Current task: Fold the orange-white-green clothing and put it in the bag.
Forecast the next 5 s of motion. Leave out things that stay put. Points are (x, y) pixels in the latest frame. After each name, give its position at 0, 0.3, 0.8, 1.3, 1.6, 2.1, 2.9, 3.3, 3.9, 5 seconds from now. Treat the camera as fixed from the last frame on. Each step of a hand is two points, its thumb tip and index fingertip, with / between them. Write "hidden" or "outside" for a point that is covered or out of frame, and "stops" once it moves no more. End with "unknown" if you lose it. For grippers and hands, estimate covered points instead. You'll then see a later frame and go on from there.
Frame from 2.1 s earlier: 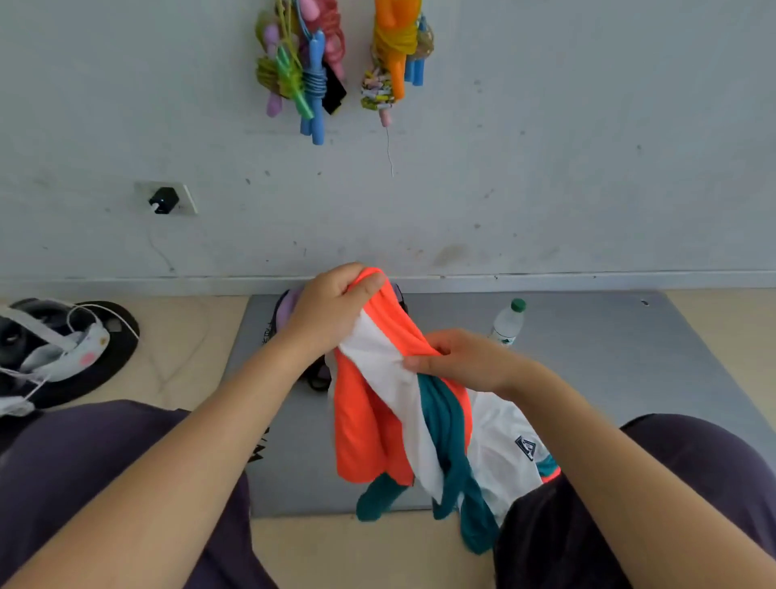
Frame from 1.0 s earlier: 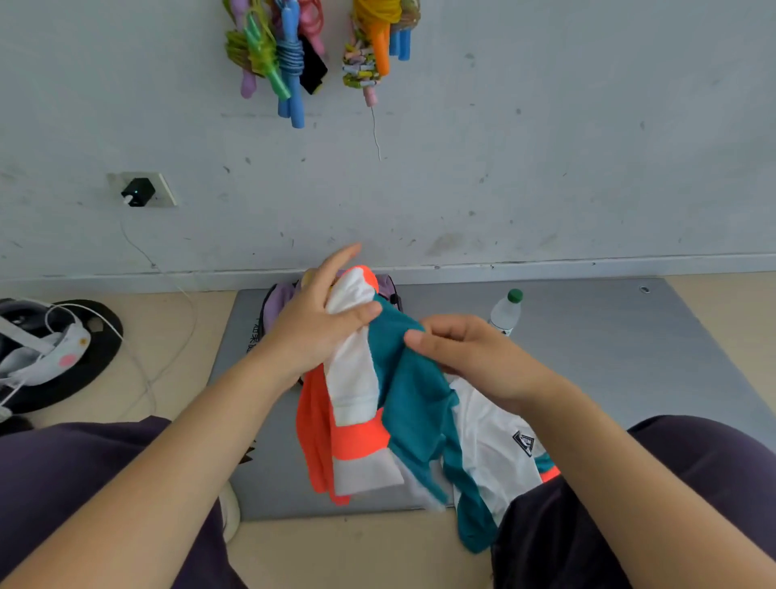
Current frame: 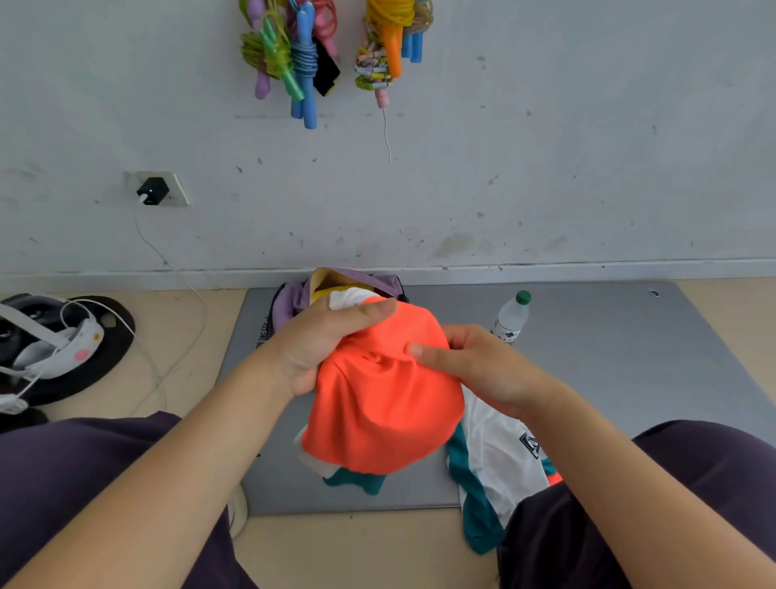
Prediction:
orange, white and green zip shirt: (382, 391) (416, 404) (380, 408) (382, 410) (425, 413) (441, 393) (381, 388) (405, 403) (371, 433) (408, 417)
left hand: (396, 308)/(384, 314) (404, 315)/(419, 307) (403, 319)/(407, 319) (383, 297)/(380, 287) (411, 366)/(394, 361) (406, 362)/(404, 345) (403, 300)/(384, 312) (431, 328)/(455, 338) (432, 344)/(437, 347) (360, 383)/(353, 367)
right hand: (408, 346)/(398, 356) (417, 338)/(420, 338) (406, 356)/(415, 351) (424, 326)/(412, 320) (424, 329)/(424, 326) (482, 292)/(474, 299) (405, 379)/(396, 361) (440, 302)/(406, 320) (412, 366)/(400, 326) (455, 368)/(444, 363)

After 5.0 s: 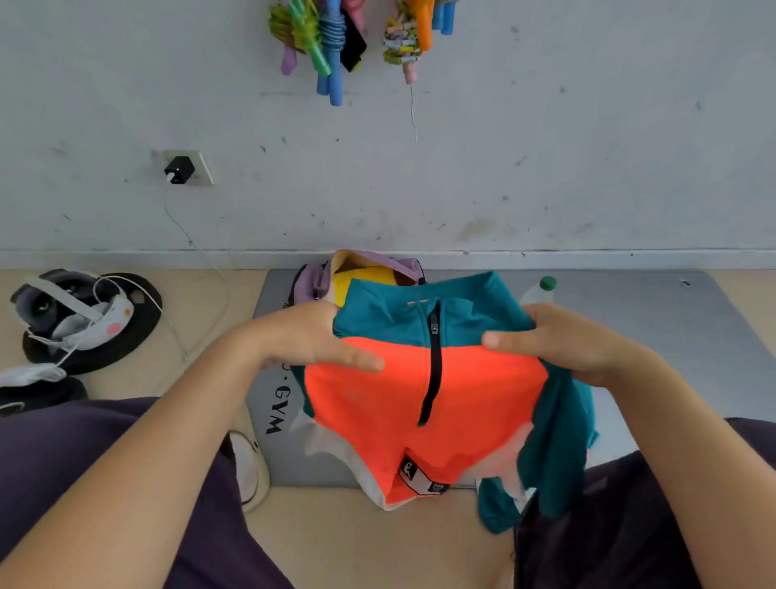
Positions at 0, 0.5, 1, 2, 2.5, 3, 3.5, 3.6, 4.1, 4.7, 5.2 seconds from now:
orange, white and green zip shirt: (434, 395) (426, 390) (423, 392) (395, 362) (402, 354) (415, 422) (406, 466) (406, 453) (415, 466) (409, 460) (403, 445)
left hand: (388, 359)/(379, 345) (375, 342)/(346, 354) (362, 338)/(344, 347) (323, 244)/(314, 248) (328, 331)/(318, 341) (346, 323)/(336, 335) (337, 366)/(334, 374) (335, 356)/(333, 352) (352, 433)/(334, 427) (332, 419)/(323, 435) (304, 394)/(305, 398)
right hand: (483, 348)/(471, 343) (484, 335)/(476, 341) (491, 343)/(480, 351) (491, 243)/(482, 249) (497, 325)/(486, 328) (462, 330)/(466, 330) (461, 383)/(470, 380) (469, 361)/(472, 356) (481, 408)/(491, 405) (475, 398)/(494, 407) (492, 370)/(493, 387)

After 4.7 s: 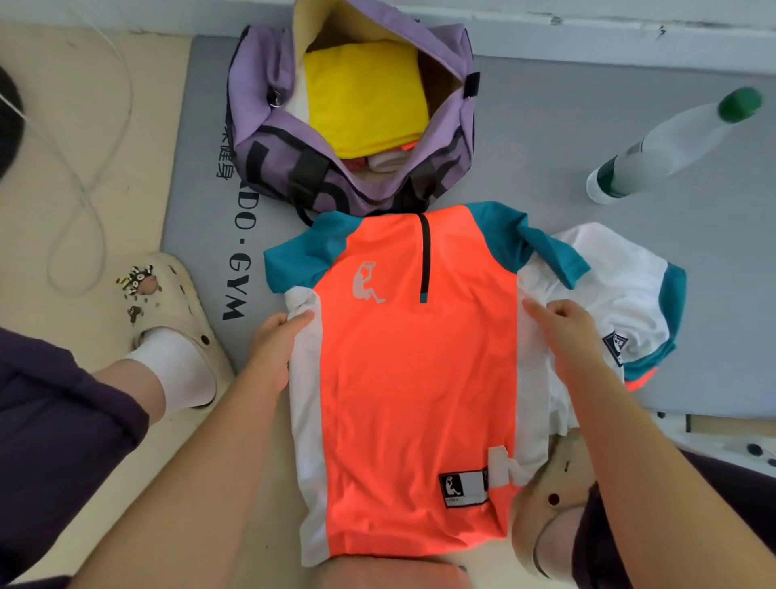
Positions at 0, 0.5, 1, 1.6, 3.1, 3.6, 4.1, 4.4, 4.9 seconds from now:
orange, white and green zip shirt: (418, 376) (412, 366) (405, 343) (398, 342) (402, 369) outside (389, 232) (394, 243) (393, 306)
left hand: (312, 312)/(301, 328) (265, 281)/(270, 282) (266, 278)/(266, 255) (270, 250)/(269, 260) (332, 316)/(292, 315) outside (335, 279)/(304, 271) (349, 316)/(333, 319) (357, 338)/(325, 358)
right hand: (525, 299)/(555, 319) (573, 272)/(563, 294) (549, 273)/(546, 257) (533, 242)/(530, 248) (495, 308)/(527, 309) outside (510, 299)/(542, 305) (466, 334)/(496, 328) (445, 364)/(482, 356)

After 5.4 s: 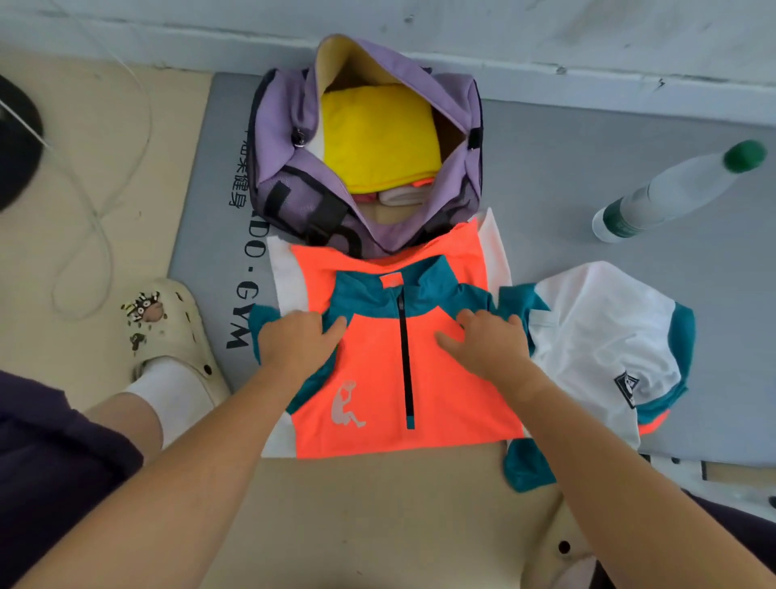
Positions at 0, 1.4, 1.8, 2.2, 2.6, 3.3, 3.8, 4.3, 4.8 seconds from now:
orange, white and green zip shirt: (394, 346) (401, 331) (400, 335) (396, 365) (398, 366) (400, 360) (399, 362) (398, 349) (397, 349)
left hand: (340, 314)/(319, 327) (321, 233)/(317, 205) (385, 331)/(366, 285) (383, 359)/(370, 312) (323, 277)/(301, 248) (371, 309)/(348, 283) (349, 312)/(338, 327) (343, 269)/(337, 279) (423, 370)/(403, 325)
right hand: (438, 329)/(463, 318) (500, 234)/(500, 219) (417, 321)/(436, 277) (416, 357)/(440, 316) (461, 291)/(481, 256) (482, 280)/(488, 269) (447, 318)/(468, 331) (461, 281)/(464, 286) (515, 361)/(536, 358)

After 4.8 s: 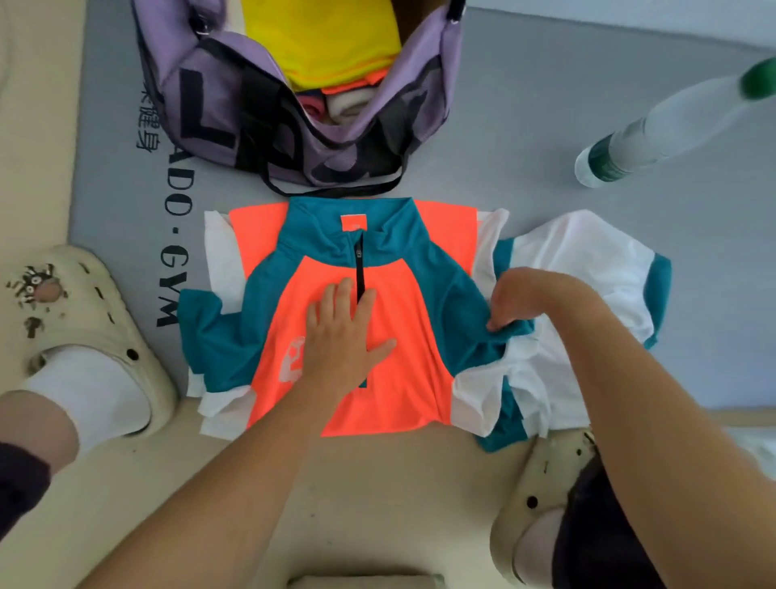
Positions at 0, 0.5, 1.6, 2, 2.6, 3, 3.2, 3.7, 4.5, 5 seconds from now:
orange, white and green zip shirt: (360, 318) (364, 326) (370, 334) (367, 325) (362, 323) (358, 324) (359, 329) (363, 323) (356, 326) (357, 330)
left hand: (390, 340)/(366, 291) (387, 370)/(367, 322) (279, 363)/(278, 381) (239, 407)/(227, 426) (232, 408)/(209, 418) (226, 419)/(212, 432) (185, 414)/(189, 409) (245, 327)/(211, 313) (175, 311)/(127, 325) (203, 313)/(156, 323)
right hand: (488, 326)/(511, 321) (497, 359)/(520, 387) (416, 378)/(429, 366) (361, 403)/(355, 348) (360, 400)/(355, 347) (360, 400)/(354, 349) (357, 395)/(355, 346) (332, 344)/(337, 294) stops

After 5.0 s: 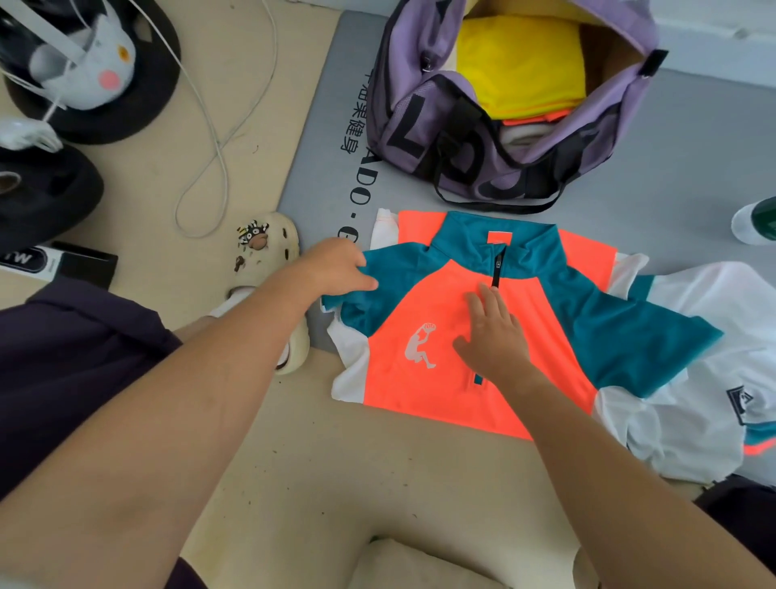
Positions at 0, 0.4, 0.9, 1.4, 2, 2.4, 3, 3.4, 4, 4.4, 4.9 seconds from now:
left hand: (371, 282)/(342, 280) (407, 259)/(410, 259) (398, 260)/(392, 249) (408, 267)/(406, 251) (425, 332)/(408, 295) (428, 338)/(410, 296) (428, 342)/(409, 296) (430, 341)/(411, 297) (557, 350)/(544, 312) (616, 347)/(598, 338) (553, 346)/(543, 337)
right hand: (460, 339)/(468, 296) (457, 293)/(466, 323) (479, 302)/(493, 290) (490, 284)/(502, 286) (439, 349)/(441, 352) (458, 357)/(478, 343) (463, 311)/(480, 305) (462, 330)/(484, 314) (669, 334)/(675, 317) (668, 337)/(673, 346) (617, 302)/(608, 294)

